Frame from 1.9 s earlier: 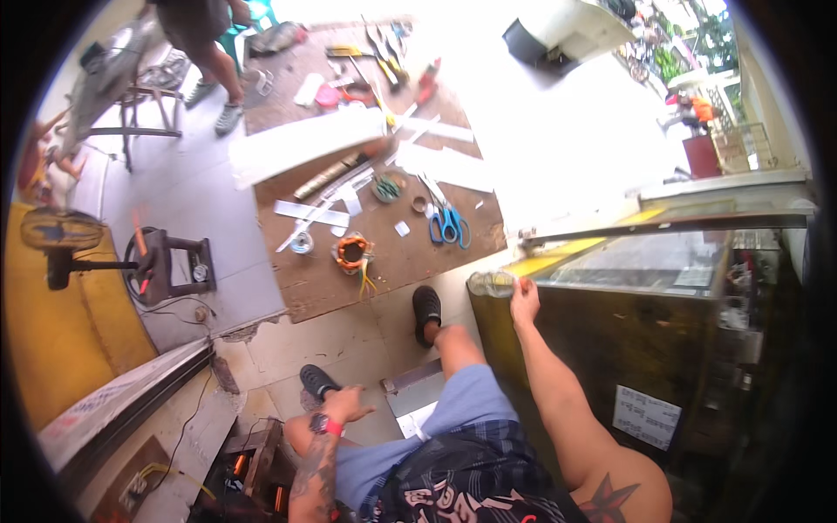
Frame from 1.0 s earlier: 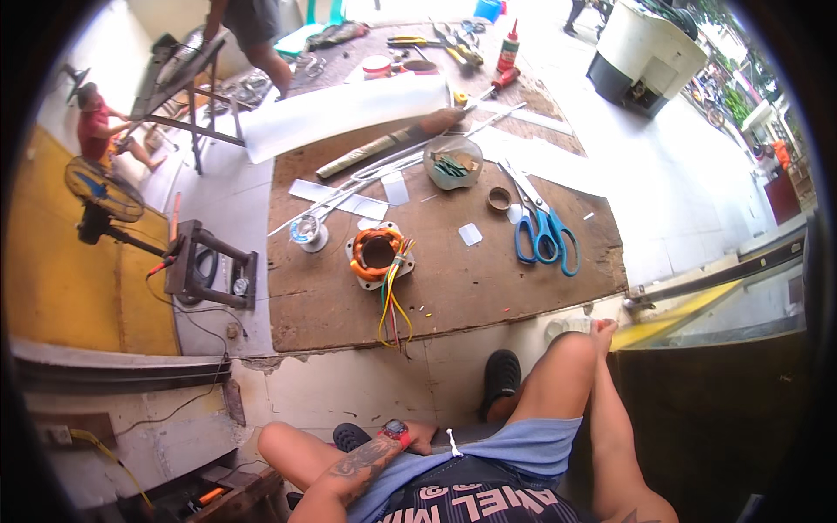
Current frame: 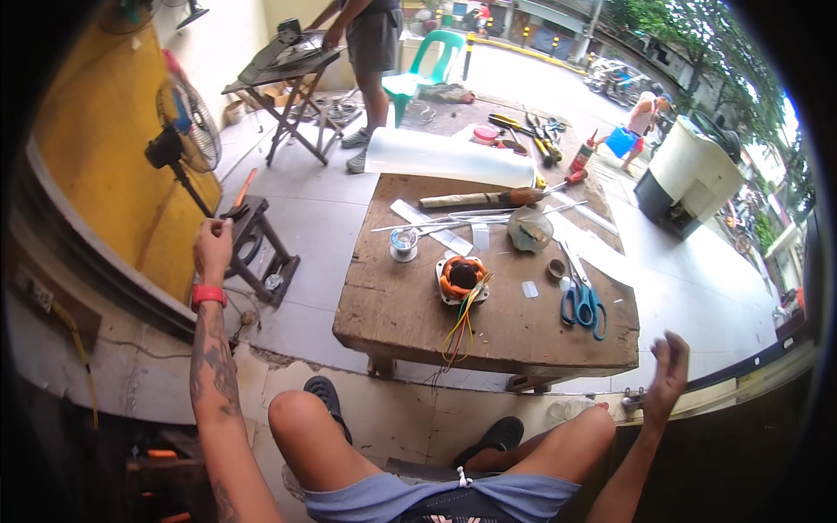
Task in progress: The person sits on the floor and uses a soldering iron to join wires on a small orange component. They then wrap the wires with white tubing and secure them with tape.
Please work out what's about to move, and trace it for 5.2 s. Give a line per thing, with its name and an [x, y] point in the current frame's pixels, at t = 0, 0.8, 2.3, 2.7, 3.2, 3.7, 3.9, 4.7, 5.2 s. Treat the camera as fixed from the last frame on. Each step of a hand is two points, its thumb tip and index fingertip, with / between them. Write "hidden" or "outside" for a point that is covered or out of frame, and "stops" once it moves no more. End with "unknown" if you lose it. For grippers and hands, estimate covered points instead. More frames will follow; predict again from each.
red and black soldering iron: [235, 213] [226, 226] [644, 270] [574, 342] [562, 342] [551, 342] stops
left hand: [229, 217]/[223, 225] [219, 222]/[214, 229] [458, 229]/[449, 218] [453, 233]/[453, 236] [465, 269]/[461, 261] [476, 283]/[468, 274] [480, 283]/[472, 270] stops
right hand: [664, 346]/[665, 334] [575, 315]/[576, 307] [666, 285]/[654, 266] [587, 346]/[584, 328] [581, 340]/[571, 333] [569, 339]/[559, 333] stops

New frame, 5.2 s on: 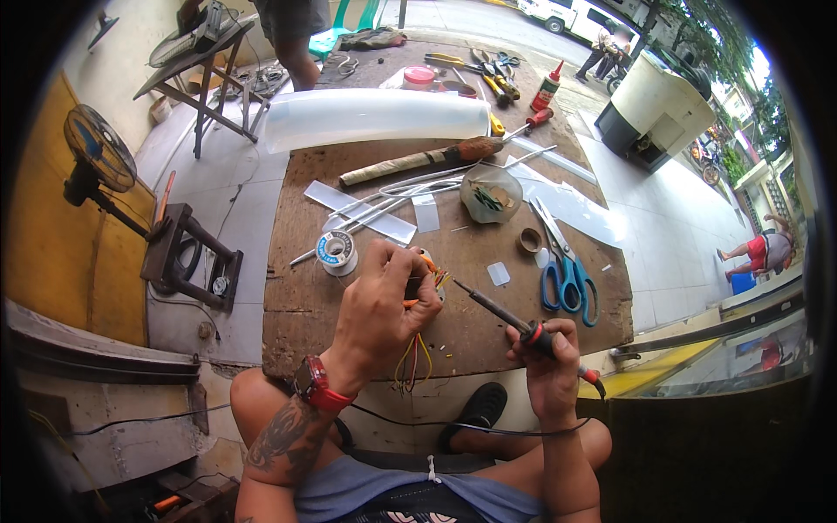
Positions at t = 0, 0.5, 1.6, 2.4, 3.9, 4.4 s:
red and black soldering iron: [538, 336] [538, 336] [538, 336] [522, 325] stops
left hand: [432, 285]/[421, 267] [430, 283]/[417, 270] [430, 285]/[420, 265] [421, 273]/[407, 261] [424, 273]/[409, 262] [422, 274]/[415, 251]
right hand: [559, 339]/[545, 326] [560, 339]/[547, 324] [559, 340]/[546, 325] [545, 326]/[533, 315] stops

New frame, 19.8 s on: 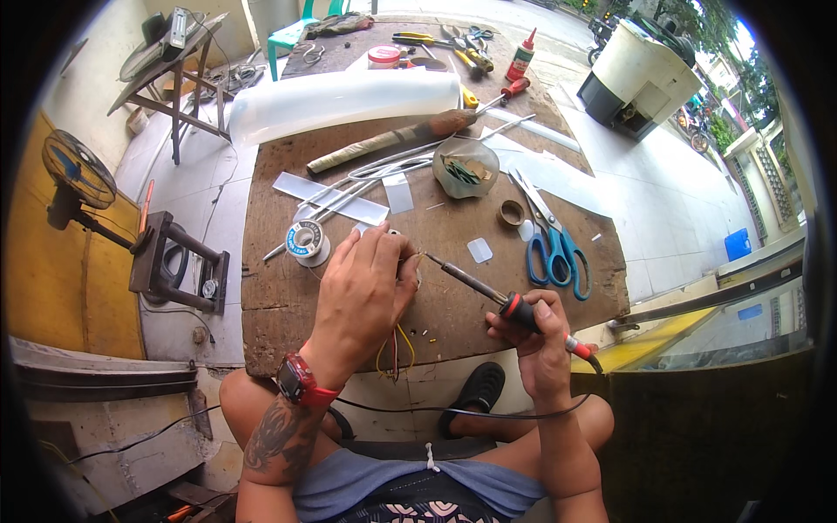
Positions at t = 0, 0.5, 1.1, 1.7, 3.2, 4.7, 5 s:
red and black soldering iron: [517, 309] [516, 309] [518, 307] [519, 305] [522, 306] [121, 260] [138, 273]
left hand: [412, 263]/[403, 249] [411, 263]/[404, 250] [412, 263]/[403, 250] [365, 227]/[355, 218] [332, 226]/[324, 217] [121, 274]/[125, 284] [133, 279]/[135, 290]

